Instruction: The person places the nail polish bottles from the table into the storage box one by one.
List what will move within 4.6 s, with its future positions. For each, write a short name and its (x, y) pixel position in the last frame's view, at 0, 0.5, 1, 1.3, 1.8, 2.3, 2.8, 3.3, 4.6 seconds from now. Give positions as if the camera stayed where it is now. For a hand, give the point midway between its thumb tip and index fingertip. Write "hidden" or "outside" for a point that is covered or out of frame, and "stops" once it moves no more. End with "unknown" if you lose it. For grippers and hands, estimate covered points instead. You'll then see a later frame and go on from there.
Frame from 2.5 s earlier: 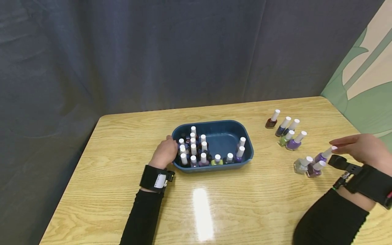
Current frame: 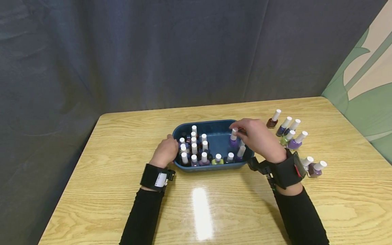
purple nail polish bottle: (233, 140) (232, 144) (232, 146) stops
right hand: (237, 131) (237, 137) (236, 141) (236, 142) (234, 143) (237, 139) (282, 126) (305, 131) (314, 134)

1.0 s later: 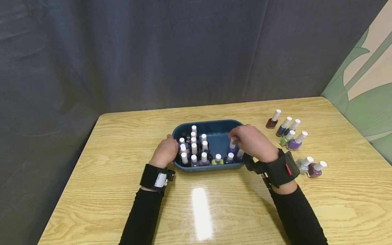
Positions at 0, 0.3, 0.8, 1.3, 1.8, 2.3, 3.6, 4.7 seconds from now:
purple nail polish bottle: (296, 142) (296, 142) (296, 142) (296, 142) (296, 142) (296, 142) (301, 141) (246, 124)
right hand: (236, 141) (236, 142) (234, 143) (237, 139) (282, 126) (305, 131) (314, 134) (261, 113)

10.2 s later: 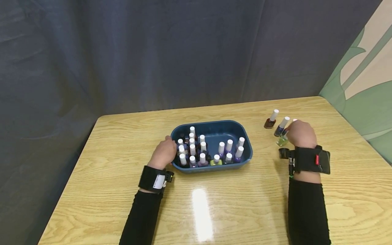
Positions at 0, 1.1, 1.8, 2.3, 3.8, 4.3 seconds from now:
light green nail polish bottle: (283, 140) (268, 126) (239, 129) (236, 134) (238, 137) (236, 138)
right hand: (294, 134) (277, 119) (247, 121) (241, 127) (243, 130) (240, 131)

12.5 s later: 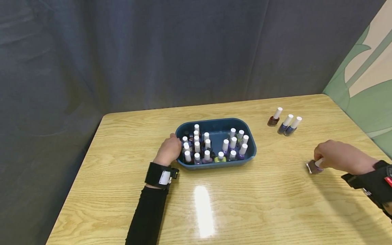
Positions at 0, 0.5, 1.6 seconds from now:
dark mauve nail polish bottle: (315, 166) (306, 147) hidden
right hand: (323, 165) (314, 147) unknown

